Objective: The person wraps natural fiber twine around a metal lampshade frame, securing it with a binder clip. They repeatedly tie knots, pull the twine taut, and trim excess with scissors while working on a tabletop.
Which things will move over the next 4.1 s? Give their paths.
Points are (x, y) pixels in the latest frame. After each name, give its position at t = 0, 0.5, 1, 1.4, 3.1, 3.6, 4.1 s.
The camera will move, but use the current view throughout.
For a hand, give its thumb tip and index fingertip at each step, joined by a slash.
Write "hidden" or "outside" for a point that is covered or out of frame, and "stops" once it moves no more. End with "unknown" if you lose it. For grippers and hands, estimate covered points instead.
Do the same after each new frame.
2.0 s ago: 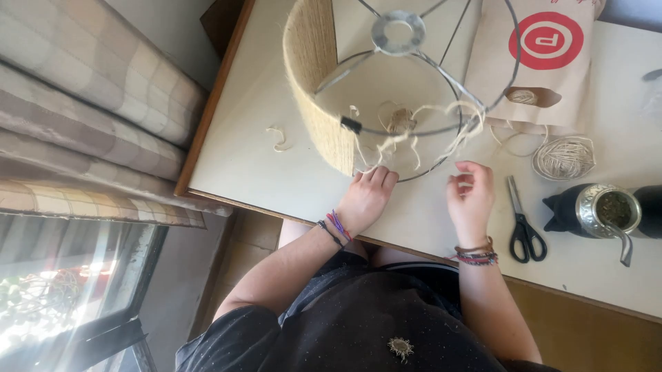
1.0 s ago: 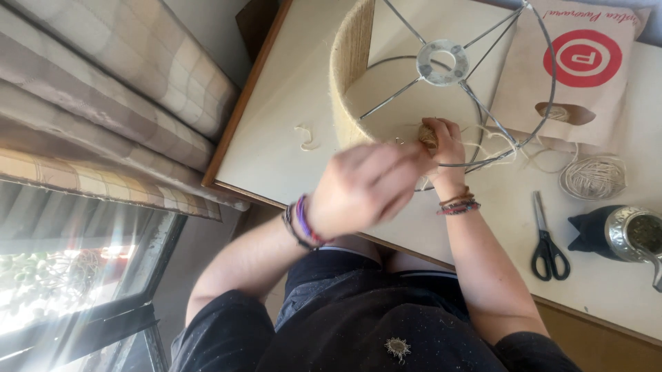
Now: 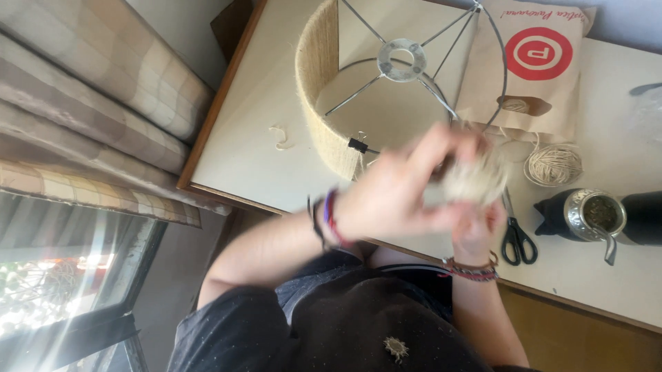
wire lampshade frame partly wrapped in twine: (396, 85) (396, 85) (396, 85) (377, 69) (400, 99) stops
small ball of twine: (476, 179) (438, 226) (484, 218) (414, 152) hidden (445, 222) (501, 201)
left hand: (481, 222)/(467, 163) (429, 245)/(440, 213) (391, 181)/(390, 183) (395, 172)/(396, 170) (426, 122)/(470, 104) (450, 243)/(455, 207) (385, 237)/(398, 205)
right hand: (473, 201)/(488, 178) (429, 242)/(428, 211) (466, 222)/(500, 217) (406, 165)/(431, 139) (425, 161)/(424, 142) (453, 229)/(436, 189) (484, 204)/(505, 187)

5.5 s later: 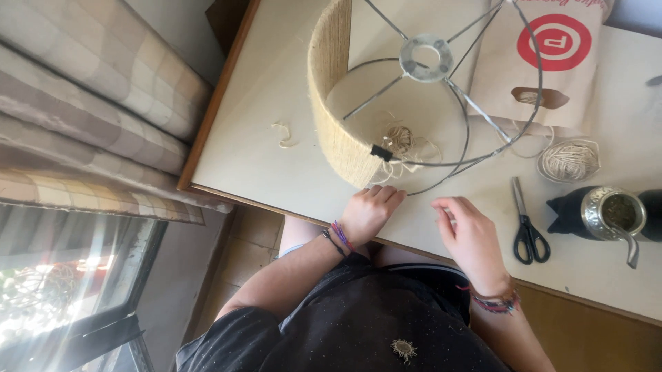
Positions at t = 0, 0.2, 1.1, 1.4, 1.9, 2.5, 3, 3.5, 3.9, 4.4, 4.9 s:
wire lampshade frame partly wrapped in twine: (417, 91) (414, 97) (414, 110) stops
small ball of twine: (397, 139) (397, 139) (444, 154) (473, 163) (508, 285) (499, 280) (525, 214) (471, 192) (473, 196) (498, 141) (498, 141)
left hand: (396, 198)/(401, 196) (396, 200)/(398, 201) (440, 125)/(442, 114) (487, 217)/(501, 142) (487, 296)/(527, 282) (434, 226)/(431, 186) (390, 230)/(399, 242) (406, 245)/(426, 252) (380, 221)/(381, 249) (419, 257)/(414, 229) (415, 251)/(405, 276)
right hand: (438, 213)/(434, 204) (419, 181)/(421, 159) (413, 128)/(413, 102) (454, 186)/(448, 143) (533, 269)/(474, 225) (485, 274)/(474, 269) (535, 197)/(528, 187) (482, 214)/(476, 198) (488, 203)/(483, 201) (483, 201)/(483, 200) (498, 208)/(496, 206)

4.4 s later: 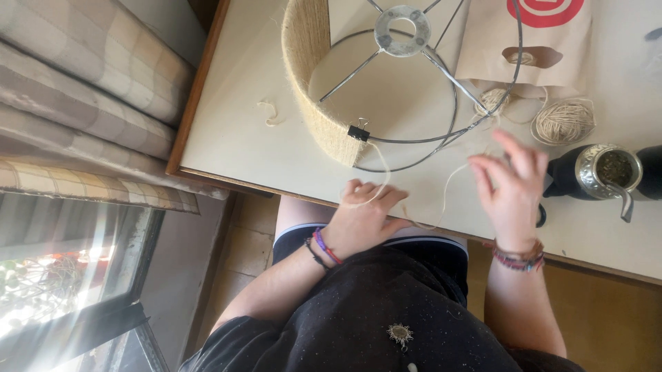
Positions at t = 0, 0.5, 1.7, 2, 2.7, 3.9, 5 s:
wire lampshade frame partly wrapped in twine: (395, 68) (395, 68) (395, 68) (395, 68) (395, 68) (394, 45) (401, 56)
black binder clip: (358, 133) (358, 133) (358, 133) (357, 132) (449, 187) (453, 180) (453, 180)
left hand: (411, 223)/(404, 196) (401, 211)/(393, 238) (356, 182)/(360, 159) (363, 170)/(372, 163) (348, 176)/(359, 181) (363, 172)/(370, 172) (363, 189)/(358, 181)
right hand: (474, 162)/(473, 161) (491, 170)/(488, 168) (435, 161)/(437, 154) (353, 138)/(364, 120) (450, 183)/(465, 180) (376, 163)/(375, 159) (390, 183)/(388, 174)

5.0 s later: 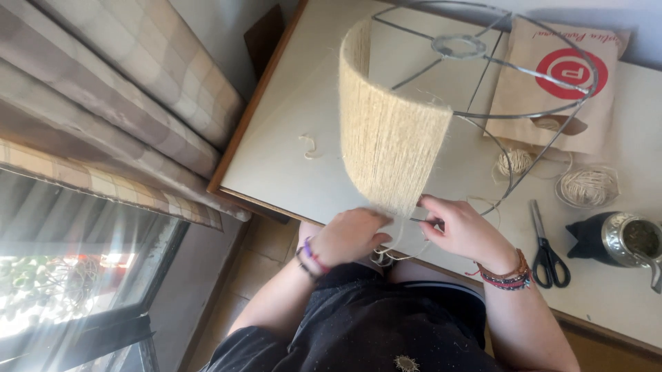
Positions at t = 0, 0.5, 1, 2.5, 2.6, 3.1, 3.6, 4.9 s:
wire lampshade frame partly wrapped in twine: (450, 112) (468, 110) (454, 108) (455, 101) (456, 101) (451, 87) (452, 87) (457, 98)
left hand: (395, 225)/(390, 217) (471, 127)/(467, 125) (469, 125)/(453, 132) (399, 211)/(400, 215) (408, 215)/(411, 222) (419, 198)/(421, 210) (420, 192)/(422, 206) (423, 200)/(422, 219)
right hand: (421, 223)/(421, 213) (442, 191)/(439, 160) (562, 138)/(468, 72) (497, 104)/(497, 103) (498, 104)/(500, 103) (446, 232)/(436, 237) (465, 225)/(462, 216) (444, 149)/(447, 148)

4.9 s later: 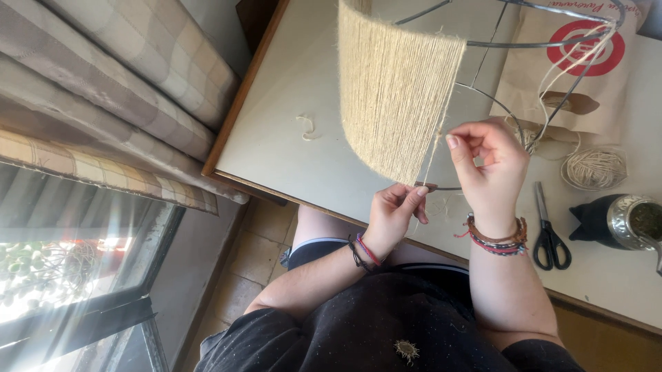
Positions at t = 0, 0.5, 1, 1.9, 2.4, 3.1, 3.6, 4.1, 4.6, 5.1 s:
wire lampshade frame partly wrapped in twine: (465, 77) (472, 80) (462, 90) (461, 89) (456, 89) stops
black binder clip: (485, 214) (485, 214) (485, 214) (534, 184) (429, 132) (425, 144) stops
left hand: (425, 186)/(424, 205) (419, 189)/(418, 207) (406, 192)/(405, 209) (405, 193)/(409, 203) (403, 193)/(404, 204) (405, 239)/(404, 234) (421, 218)/(421, 217) (416, 218)/(417, 214) (422, 224)/(421, 215) (423, 223)/(422, 214)
right hand: (449, 133)/(453, 132) (466, 135)/(459, 139) (470, 196)/(471, 190) (542, 183)/(547, 183) (433, 128)/(455, 119) (407, 208)/(408, 213) (439, 213)/(437, 211) (432, 206)/(428, 207) (519, 216)/(517, 208) (542, 255)/(554, 236)

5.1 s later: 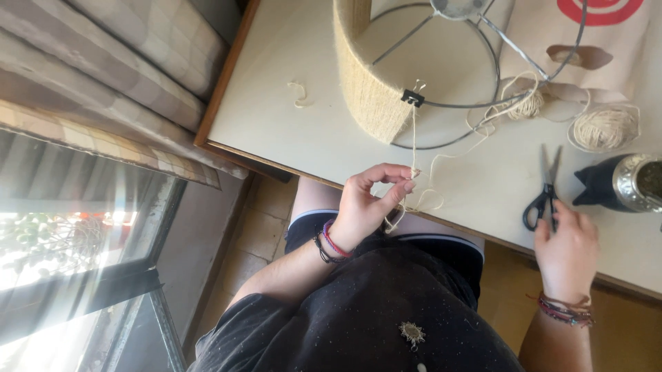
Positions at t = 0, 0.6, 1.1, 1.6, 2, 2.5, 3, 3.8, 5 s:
black-handled scissors: (548, 190) (522, 190) (526, 195) (431, 207) (411, 200) (407, 194) (403, 198) (398, 188) (525, 179)
left hand: (412, 183)/(411, 174) (410, 184)/(411, 175) (409, 182)/(410, 173) (412, 180)/(414, 172) (409, 179)/(409, 176) (408, 179)/(407, 175) (406, 179)/(409, 173) (405, 178)/(406, 176) (403, 171)/(414, 183)
right hand: (542, 221)/(555, 200) (520, 224)/(536, 197) (538, 220)/(549, 200) (442, 192)/(469, 164) (436, 185)/(458, 160) (439, 180)/(459, 168) (433, 189)/(456, 163) (447, 174)/(457, 169) (530, 192)/(543, 185)

